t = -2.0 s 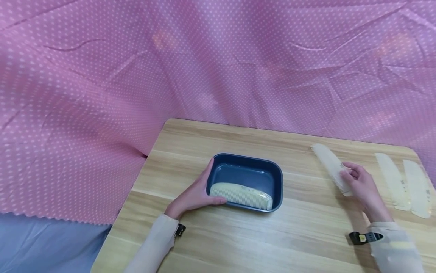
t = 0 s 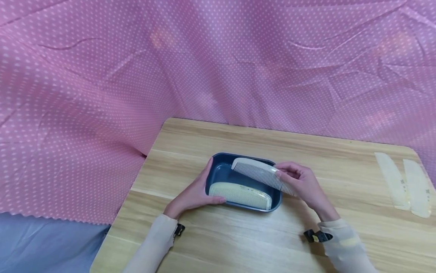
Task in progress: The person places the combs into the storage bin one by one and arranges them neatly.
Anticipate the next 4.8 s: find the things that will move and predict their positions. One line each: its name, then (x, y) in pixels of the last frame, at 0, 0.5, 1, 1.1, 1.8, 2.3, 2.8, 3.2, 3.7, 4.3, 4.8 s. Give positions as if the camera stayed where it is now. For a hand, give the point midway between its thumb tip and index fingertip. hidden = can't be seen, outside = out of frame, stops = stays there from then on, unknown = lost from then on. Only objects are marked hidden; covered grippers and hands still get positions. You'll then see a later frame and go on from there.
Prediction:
cream plastic comb: (264, 174) (247, 182) (239, 192) stops
right hand: (272, 170) (254, 176) (244, 184) (243, 185) (242, 188) (253, 173) (285, 164) (312, 160) (345, 163) (364, 173) (381, 177)

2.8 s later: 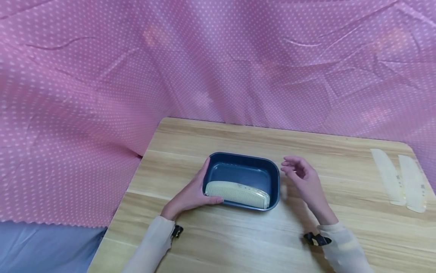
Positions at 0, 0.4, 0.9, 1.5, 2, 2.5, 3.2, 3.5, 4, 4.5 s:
cream plastic comb: (389, 176) (389, 176) (389, 176) (389, 176) (389, 176) (389, 176) (377, 175) (377, 178) (372, 181) (357, 182)
right hand: (282, 163) (309, 159) (342, 161) (361, 170) (377, 174) (380, 181) (390, 183) (388, 183) (383, 180) (372, 177)

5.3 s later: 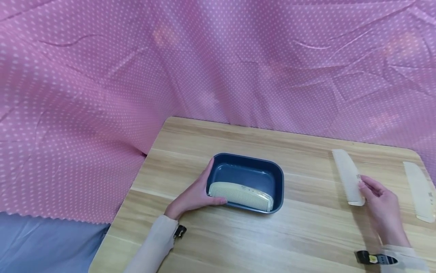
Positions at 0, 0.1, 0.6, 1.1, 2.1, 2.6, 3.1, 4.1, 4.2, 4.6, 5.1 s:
cream plastic comb: (349, 177) (346, 176) (332, 172) (318, 169) (279, 172) (262, 177) (250, 181) (240, 194) stops
right hand: (353, 179) (350, 178) (338, 173) (324, 169) (286, 170) (270, 174) (257, 177) (245, 186) (244, 187) (244, 188) (248, 180)

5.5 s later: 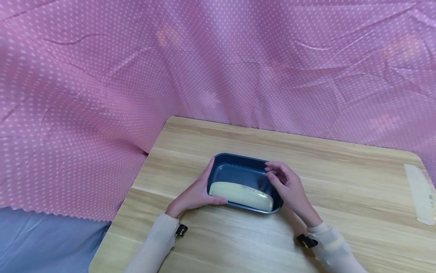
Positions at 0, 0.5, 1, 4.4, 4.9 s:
right hand: (264, 169) (298, 161) (332, 160) unknown

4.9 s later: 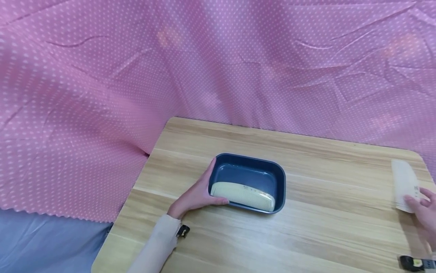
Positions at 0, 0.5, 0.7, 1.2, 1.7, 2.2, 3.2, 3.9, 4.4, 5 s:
cream plastic comb: hidden (393, 177) (382, 175) (354, 172) (325, 169) (302, 170) (268, 175) (249, 183) (243, 189) (241, 192)

